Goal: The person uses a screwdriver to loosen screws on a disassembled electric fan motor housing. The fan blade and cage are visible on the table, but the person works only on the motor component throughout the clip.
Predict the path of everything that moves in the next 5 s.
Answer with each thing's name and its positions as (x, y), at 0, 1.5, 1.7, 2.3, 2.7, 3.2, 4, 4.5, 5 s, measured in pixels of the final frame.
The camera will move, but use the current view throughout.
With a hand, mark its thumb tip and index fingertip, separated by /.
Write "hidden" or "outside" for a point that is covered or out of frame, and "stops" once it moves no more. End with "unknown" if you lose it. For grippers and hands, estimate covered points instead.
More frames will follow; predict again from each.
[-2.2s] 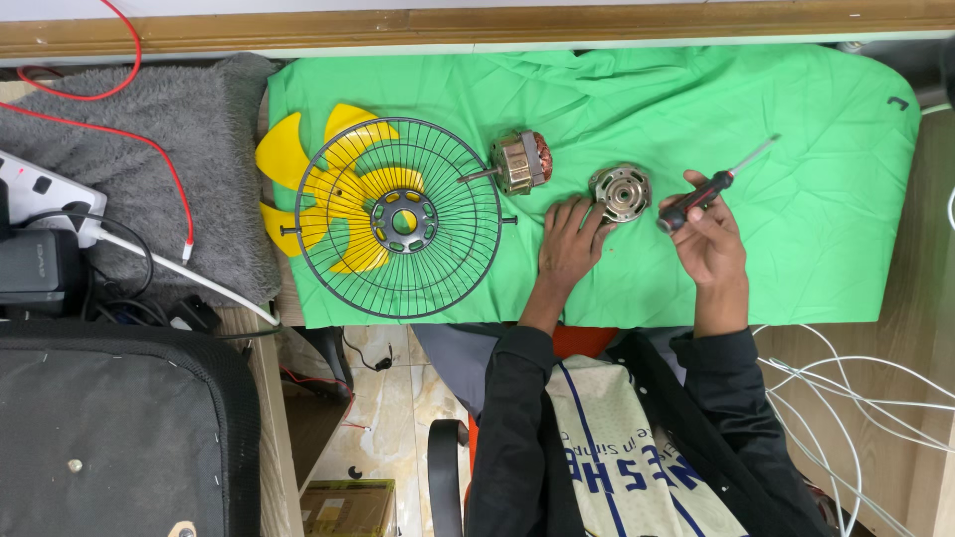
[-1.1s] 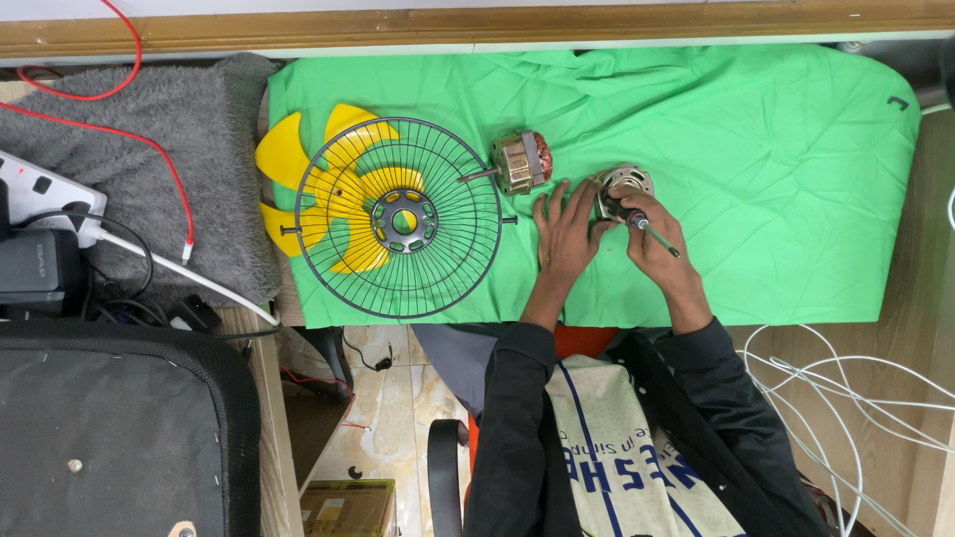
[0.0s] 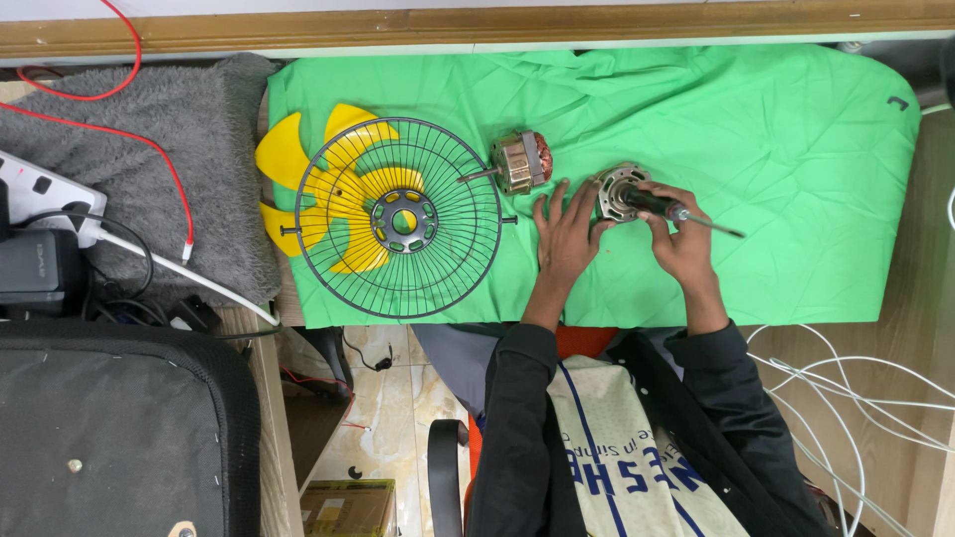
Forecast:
black and red screwdriver: (668, 209) (743, 194) (710, 209) (701, 206) (701, 207) (691, 218) (668, 225) (668, 229) (665, 235)
left hand: (612, 222)/(595, 183) (609, 224)/(599, 186) (607, 224)/(600, 186) (601, 224)/(597, 191) (599, 224)/(597, 192) (598, 224)/(597, 192) (599, 222)/(596, 190) (582, 231)/(596, 190) (577, 234)/(587, 190)
right hand: (641, 212)/(655, 191) (760, 198)/(800, 182) (732, 207)/(768, 187) (703, 209)/(757, 177) (708, 215)/(755, 179) (692, 229)/(750, 189) (669, 247)/(710, 217) (680, 244)/(710, 223) (684, 258)/(715, 244)

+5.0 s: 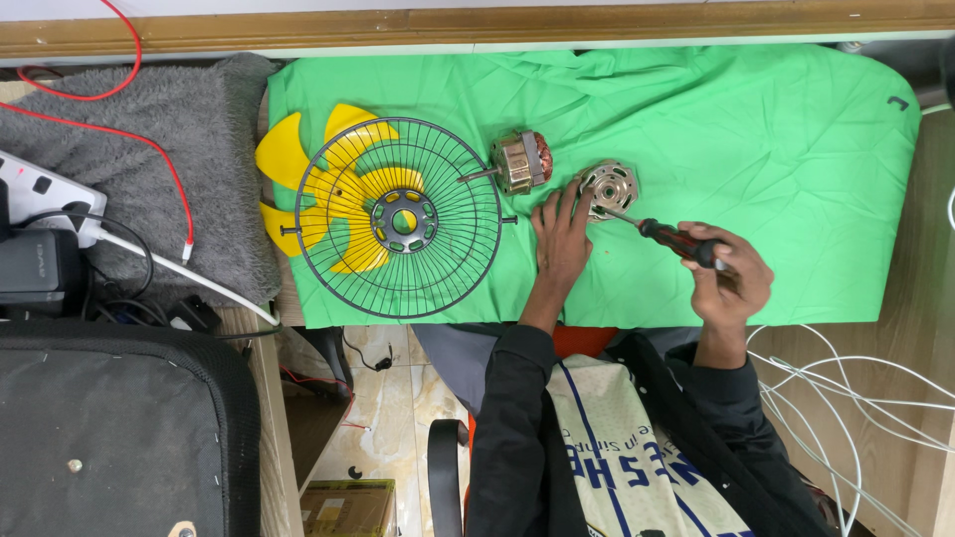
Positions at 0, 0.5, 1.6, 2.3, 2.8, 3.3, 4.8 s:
black and red screwdriver: (666, 236) (702, 194) (683, 172) (670, 164) (651, 153) (674, 174) (680, 172)
left hand: (578, 235)/(588, 191) (613, 223)/(587, 188) (605, 216)/(583, 176) (609, 222)/(588, 187) (605, 222)/(577, 183) (605, 222)/(579, 183) (597, 217)/(584, 178)
right hand: (684, 259)/(715, 245) (719, 209)/(771, 188) (711, 179)/(731, 154) (693, 167)/(707, 128) (672, 154)/(668, 103) (714, 171)/(731, 127) (694, 175)/(740, 141)

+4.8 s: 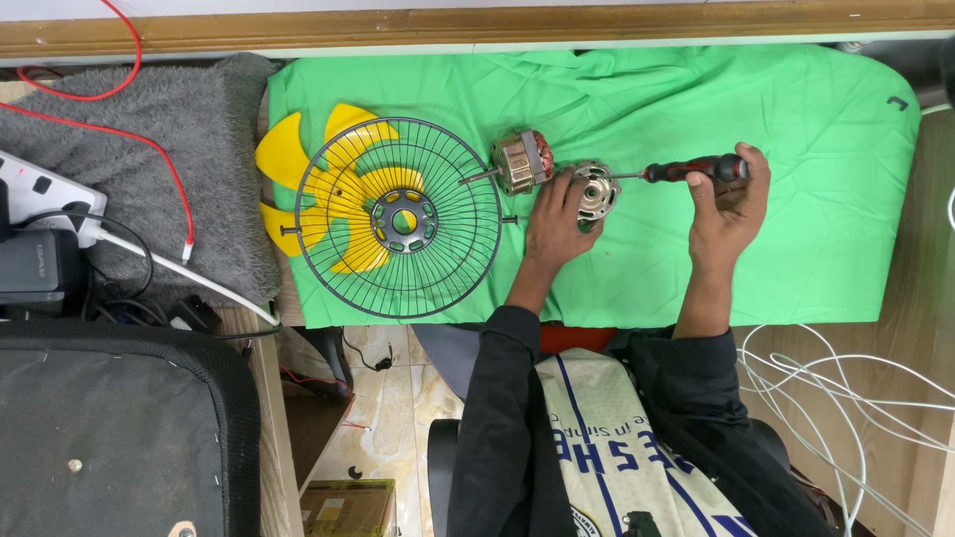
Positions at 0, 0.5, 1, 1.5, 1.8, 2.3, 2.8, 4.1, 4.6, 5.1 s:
right hand: (694, 175)/(740, 141) (692, 173)/(736, 143) (694, 189)/(724, 160) (698, 181)/(749, 132) (689, 170)/(746, 129) (690, 185)/(743, 136) (701, 190)/(752, 143) (681, 173)/(727, 135) stops

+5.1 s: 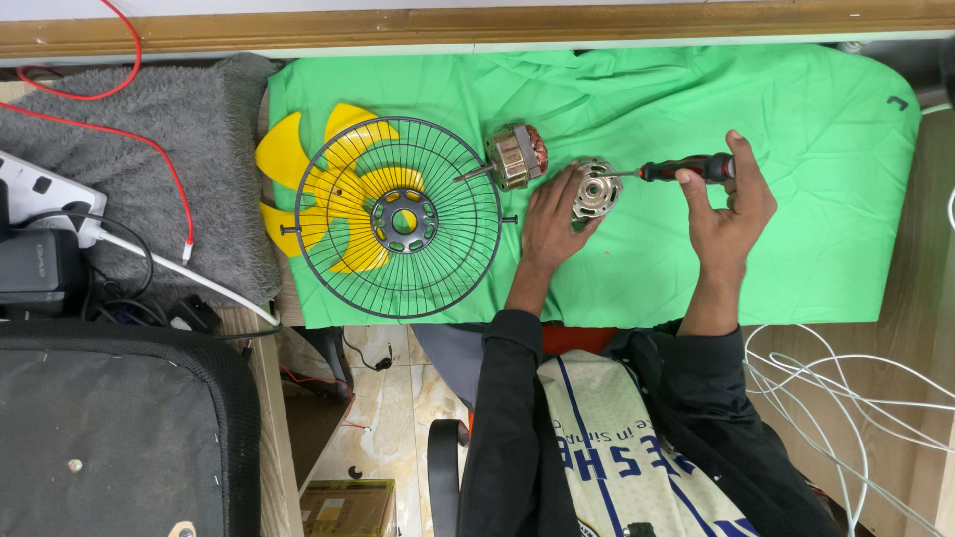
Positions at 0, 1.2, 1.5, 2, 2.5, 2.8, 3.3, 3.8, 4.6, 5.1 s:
right hand: (677, 168)/(730, 128) (685, 186)/(736, 157) (687, 189)/(720, 138) (698, 180)/(733, 132) (684, 171)/(732, 126) (687, 183)/(729, 136) (694, 177)/(734, 128) (691, 183)/(723, 134) (686, 179)/(731, 138) (667, 199)/(725, 138)

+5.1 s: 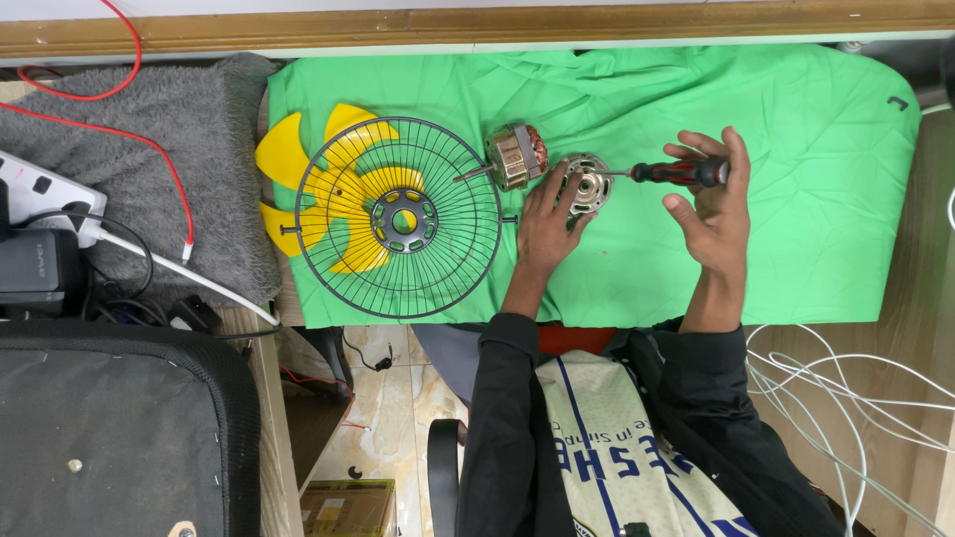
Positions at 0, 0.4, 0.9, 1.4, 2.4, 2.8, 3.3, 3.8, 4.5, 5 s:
right hand: (666, 199)/(725, 138) (667, 190)/(734, 129) (685, 181)/(734, 131) (693, 183)/(721, 139) (689, 155)/(730, 116) (680, 165)/(719, 128) (684, 163)/(731, 112) (687, 163)/(734, 105) (680, 175)/(717, 129) (676, 160)/(720, 123)

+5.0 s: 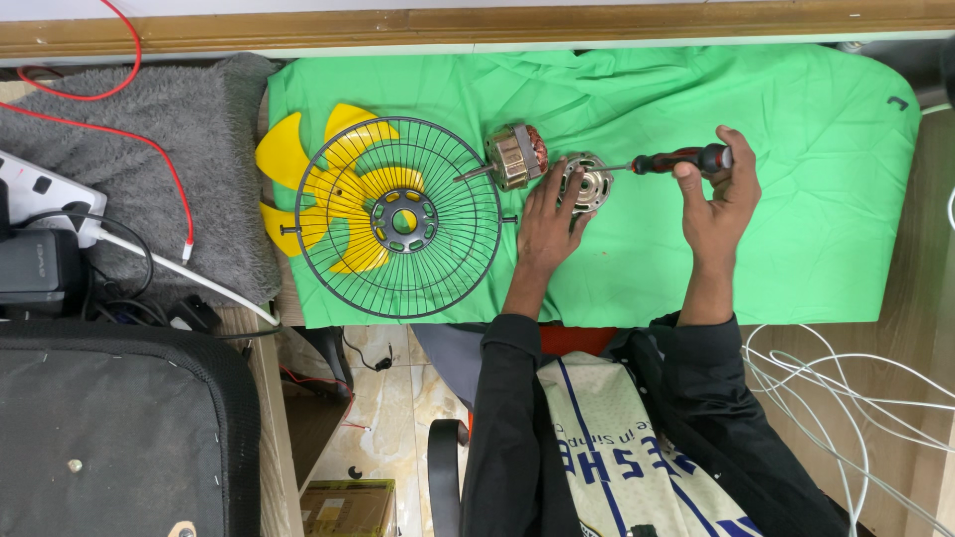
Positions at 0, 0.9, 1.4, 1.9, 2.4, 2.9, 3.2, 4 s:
left hand: (590, 214)/(578, 169) (610, 197)/(603, 160) (602, 179)/(605, 163) (599, 180)/(609, 163) (610, 206)/(613, 154) (622, 199)/(625, 153) (607, 181)/(613, 162) (608, 182)/(627, 157)
right hand: (676, 159)/(719, 123) (678, 180)/(718, 143) (677, 167)/(716, 145) (670, 180)/(711, 153) (689, 183)/(721, 145) (688, 188)/(725, 140) (694, 183)/(734, 136) (695, 169)/(736, 124)

